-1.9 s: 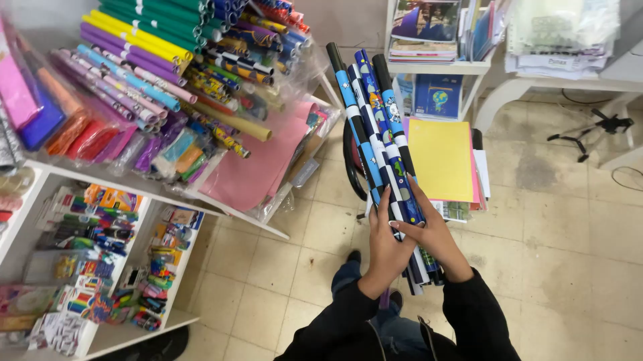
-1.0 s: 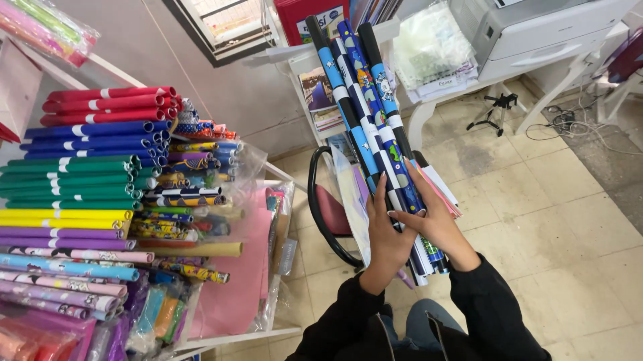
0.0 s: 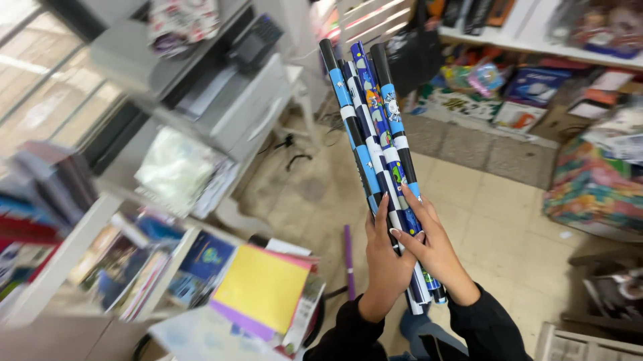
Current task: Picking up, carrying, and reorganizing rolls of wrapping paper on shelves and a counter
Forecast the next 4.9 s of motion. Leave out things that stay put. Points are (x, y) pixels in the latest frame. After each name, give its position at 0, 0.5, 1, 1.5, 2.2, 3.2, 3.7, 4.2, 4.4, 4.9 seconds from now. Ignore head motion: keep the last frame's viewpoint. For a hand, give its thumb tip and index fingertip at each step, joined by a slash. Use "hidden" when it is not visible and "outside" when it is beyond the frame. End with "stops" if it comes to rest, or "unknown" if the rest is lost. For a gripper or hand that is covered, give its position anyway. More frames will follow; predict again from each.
bundle of blue patterned wrapping paper rolls: (382, 165) (608, 72) outside outside outside outside (565, 23) (565, 23) hidden hidden
left hand: (415, 235)/(385, 196) (634, 151)/(598, 104) outside outside outside outside outside outside (614, 3)/outside (578, 121)/(552, 110)
right hand: (395, 230)/(402, 188) (592, 142)/(617, 101) outside outside outside outside outside outside (605, 6)/outside (568, 119)/(540, 118)

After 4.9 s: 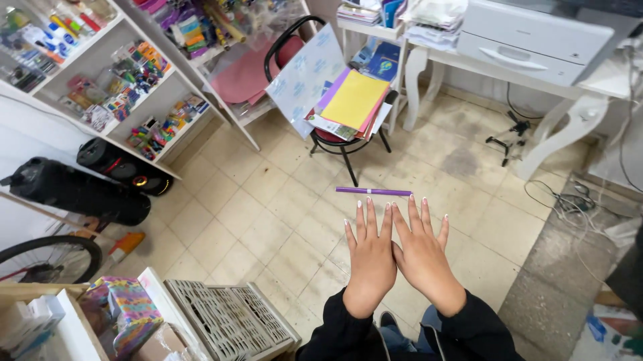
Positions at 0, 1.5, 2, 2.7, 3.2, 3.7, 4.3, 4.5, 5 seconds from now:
plain purple paper roll with white label: (374, 192) (374, 192) (369, 190) (395, 163) (388, 86) (251, 79) (206, 37) (199, 12) outside
left hand: (384, 247)/(390, 206) (378, 158)/(379, 145) (371, 195)/(373, 189) (393, 158)/(396, 158) (363, 101)/(362, 101) (244, 74)/(237, 64) (203, 43)/(193, 33) (199, 19)/(185, 3) outside
right hand: (391, 242)/(392, 208) (378, 158)/(381, 150) (376, 185)/(377, 181) (400, 155)/(399, 158) (379, 92)/(371, 92) (236, 69)/(233, 54) (201, 40)/(192, 32) (195, 12)/(189, 2) outside

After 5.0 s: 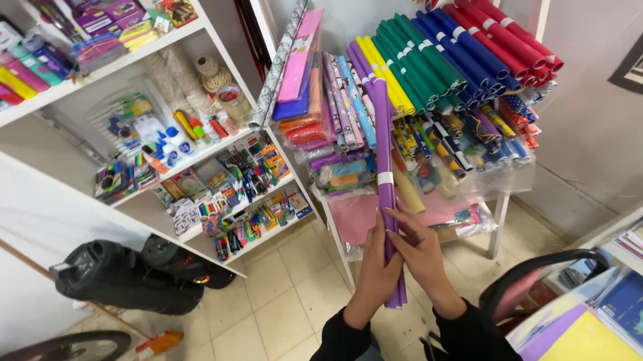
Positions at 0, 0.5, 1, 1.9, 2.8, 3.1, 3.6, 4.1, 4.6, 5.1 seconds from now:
plain purple paper roll with white label: (386, 183) (375, 106) (372, 75) stops
plain purple paper roll with white label: hidden hidden hidden hidden (490, 124) (490, 124) (493, 114) (507, 110) (518, 105) (510, 77)
left hand: (399, 246)/(377, 209) (374, 146)/(368, 128) (383, 99)/(377, 85) (385, 107)/(374, 83) (443, 120)/(453, 100) (488, 125)/(502, 108) (493, 125)/(500, 117) (510, 125)/(526, 111) (528, 136)/(543, 124) (502, 84)/(518, 85)
right hand: (390, 234)/(386, 210) (374, 144)/(374, 130) (383, 97)/(378, 87) (371, 94)/(371, 85) (449, 126)/(454, 101) (497, 127)/(501, 108) (491, 127)/(496, 119) (515, 136)/(521, 131) (528, 136)/(550, 126) (498, 120)/(516, 93)

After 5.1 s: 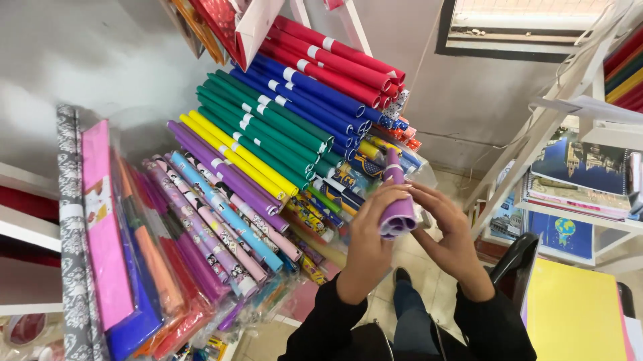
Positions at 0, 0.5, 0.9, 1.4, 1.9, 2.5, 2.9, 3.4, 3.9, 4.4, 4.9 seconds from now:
plain purple paper roll with white label: (395, 186) (325, 234) (214, 231) (205, 183) (194, 171) (193, 166) (188, 170) (189, 175) (204, 186) stops
bundle of pink and lilac cartoon wrapping paper rolls: (201, 229) (201, 229) (201, 229) (201, 229) (201, 229) (201, 229) (201, 229) (198, 216) (205, 217) (209, 216) (214, 202)
left hand: (395, 211)/(411, 196) (239, 256)/(211, 237) (219, 233)/(205, 223) (241, 204)/(217, 199) (258, 218)/(245, 208) (265, 216)/(258, 227) (238, 228)/(218, 214) (227, 243)/(205, 227) (246, 246)/(209, 236) (234, 243)/(203, 243) (250, 240)/(216, 239)
right hand: (404, 222)/(406, 186) (347, 245)/(337, 218) (281, 283)/(257, 237) (260, 244)/(247, 194) (247, 211)/(232, 191) (246, 212)/(234, 195) (238, 215)/(228, 198) (243, 216)/(230, 201) (225, 228)/(224, 221) (220, 245)/(223, 224) (208, 241)/(226, 218)

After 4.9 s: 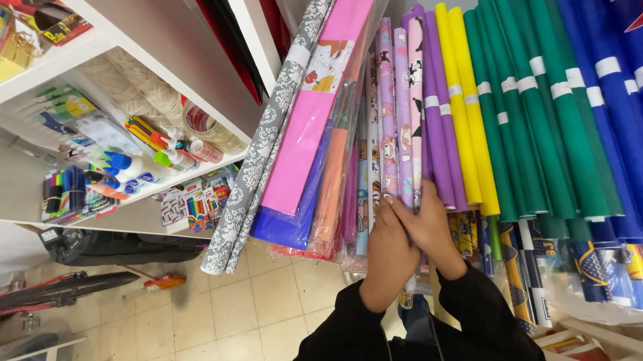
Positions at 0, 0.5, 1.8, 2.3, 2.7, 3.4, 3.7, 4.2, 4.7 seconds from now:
bundle of pink and lilac cartoon wrapping paper rolls: (402, 145) (416, 151) (528, 235) outside outside outside outside hidden hidden
left hand: (417, 234)/(386, 197) (424, 242)/(401, 199) (521, 346)/(538, 297) outside outside outside unknown
right hand: (382, 198)/(408, 184) (405, 198)/(412, 182) (530, 324)/(572, 294) outside outside outside outside unknown

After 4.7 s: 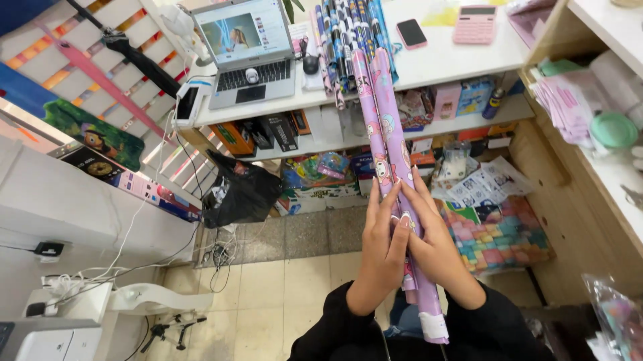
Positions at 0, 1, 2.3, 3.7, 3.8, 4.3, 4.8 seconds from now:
bundle of pink and lilac cartoon wrapping paper rolls: (392, 170) (326, 6) (335, 14) hidden hidden hidden hidden
left hand: (403, 220)/(399, 184) (324, 12)/(330, 10) (334, 31)/(332, 20) (245, 337)/(213, 350) outside outside unknown
right hand: (401, 220)/(399, 182) (329, 35)/(333, 18) (339, 35)/(332, 22) (248, 334)/(218, 344) outside outside outside

